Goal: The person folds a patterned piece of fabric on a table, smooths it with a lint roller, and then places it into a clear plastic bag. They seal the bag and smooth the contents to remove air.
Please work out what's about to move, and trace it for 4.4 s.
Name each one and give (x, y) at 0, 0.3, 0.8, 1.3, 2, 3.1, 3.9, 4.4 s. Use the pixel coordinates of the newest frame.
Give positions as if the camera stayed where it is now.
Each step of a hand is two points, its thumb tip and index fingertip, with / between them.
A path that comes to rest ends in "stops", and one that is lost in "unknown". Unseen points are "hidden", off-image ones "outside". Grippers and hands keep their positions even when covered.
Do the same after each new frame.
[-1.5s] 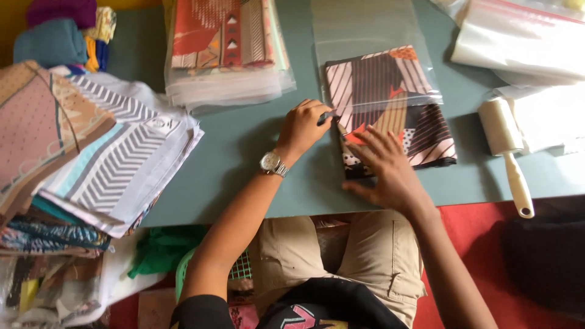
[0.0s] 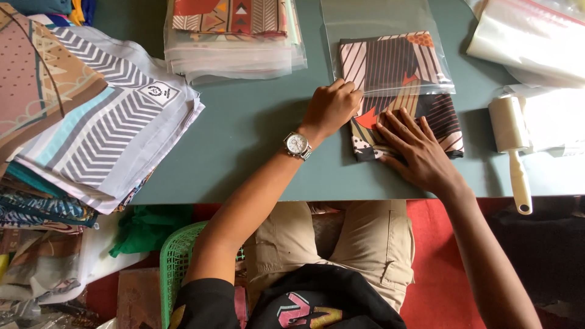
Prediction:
left hand: (354, 98)/(348, 107) (355, 96)/(348, 108) (355, 94)/(347, 106) (349, 100)/(351, 93) (420, 93)/(420, 95) (346, 105)/(344, 99) (348, 101)/(336, 110) (345, 100)/(335, 111)
right hand: (379, 160)/(377, 126) (368, 160)/(373, 114) (345, 139)/(362, 98) (346, 158)/(357, 111) (440, 102)/(447, 107) (357, 138)/(366, 123) (352, 103)/(356, 108) (350, 103)/(357, 107)

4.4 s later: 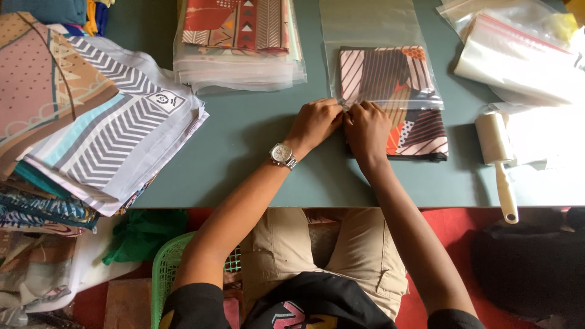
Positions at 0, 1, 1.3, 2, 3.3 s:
clear plastic zip bag: (378, 50) (385, 55) (388, 54) (393, 55) (395, 61)
left hand: (342, 113)/(333, 123) (422, 107)/(422, 113) (431, 104)/(425, 116) (422, 110)/(419, 122) (342, 115)/(335, 114)
right hand: (346, 116)/(354, 120) (439, 122)/(443, 122) (435, 125)/(443, 119) (440, 125)/(453, 124) (341, 120)/(348, 116)

